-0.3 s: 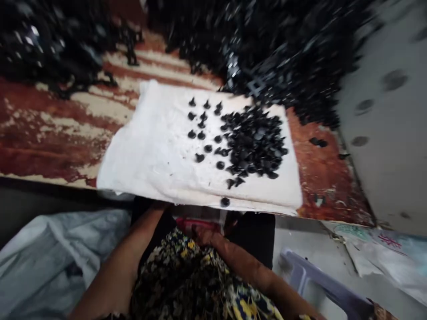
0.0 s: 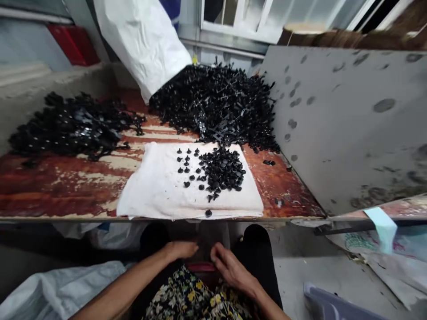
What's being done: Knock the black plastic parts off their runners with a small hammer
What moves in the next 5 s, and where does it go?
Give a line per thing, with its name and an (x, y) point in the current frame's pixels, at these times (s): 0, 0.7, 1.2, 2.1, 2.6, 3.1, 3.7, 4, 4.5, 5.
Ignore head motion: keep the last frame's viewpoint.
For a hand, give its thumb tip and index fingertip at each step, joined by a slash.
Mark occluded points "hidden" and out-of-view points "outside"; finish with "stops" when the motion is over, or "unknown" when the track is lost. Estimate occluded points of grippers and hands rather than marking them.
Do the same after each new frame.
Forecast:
black plastic scissor-link lattice piece: hidden hidden hidden (230, 132) (223, 135) (210, 132) (165, 163) (161, 161) (159, 174) (144, 172)
left hand: (205, 251)/(205, 248) (209, 208)/(209, 216) (201, 163)/(201, 166) (215, 129)/(211, 125) (206, 108)/(203, 105) (205, 129)/(199, 128) (173, 164)/(167, 162) (152, 166)/(164, 159) (165, 166)/(160, 169) (154, 166)/(144, 170)
right hand: (210, 254)/(210, 259) (229, 179)/(226, 169) (215, 162)/(215, 154) (258, 134)/(249, 137) (257, 136)/(250, 140) (229, 141)/(223, 129) (187, 157)/(184, 162) (185, 156)/(188, 167) (173, 166)/(176, 177) (216, 138)/(214, 146)

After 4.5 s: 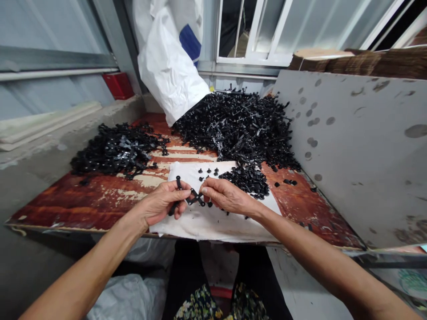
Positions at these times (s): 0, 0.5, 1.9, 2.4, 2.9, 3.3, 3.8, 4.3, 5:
small hammer with yellow tip: (225, 88) (225, 88) (225, 88) (227, 89) (263, 83) (273, 189) (273, 200) stops
black plastic scissor-link lattice piece: (189, 196) (175, 193) hidden hidden (187, 191) (191, 188) stops
left hand: (197, 191)/(189, 190) (185, 189)/(173, 190) unknown
right hand: (201, 188)/(203, 198) (238, 161)/(235, 167) (235, 99)/(238, 95) (234, 97)/(238, 93) (266, 75)/(264, 56) (271, 207)/(265, 204) (274, 216)/(267, 213) (274, 215)/(266, 210) (272, 216)/(263, 211)

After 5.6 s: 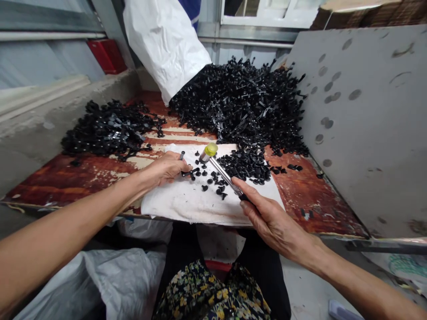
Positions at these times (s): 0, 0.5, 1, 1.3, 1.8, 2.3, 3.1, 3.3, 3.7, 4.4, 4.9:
small hammer with yellow tip: (230, 182) (230, 175) (224, 181) (227, 181) (256, 192) (256, 191) (252, 190) (246, 190) (231, 185) (239, 177) (258, 179)
black plastic scissor-link lattice piece: (187, 169) (186, 169) (186, 172) (184, 172) (192, 183) (195, 182) (197, 181) (198, 181) (198, 180) (197, 181) (178, 159)
left hand: (194, 169)/(187, 167) (194, 169)/(187, 167) (192, 171)/(186, 169) (191, 170)/(184, 167) (202, 172)/(193, 180) (204, 171)/(196, 179) (200, 171)/(193, 178) (200, 171)/(192, 178) (199, 171)/(193, 178) (200, 172)/(193, 179) (187, 160)/(178, 157)
right hand: (244, 204)/(228, 178) (244, 201)/(227, 173) (240, 204)/(222, 178) (240, 201)/(226, 177) (258, 205)/(253, 184) (258, 204)/(253, 184) (257, 205)/(250, 184) (254, 207)/(245, 184) (245, 207)/(229, 181) (250, 202)/(235, 174) (258, 190)/(254, 172)

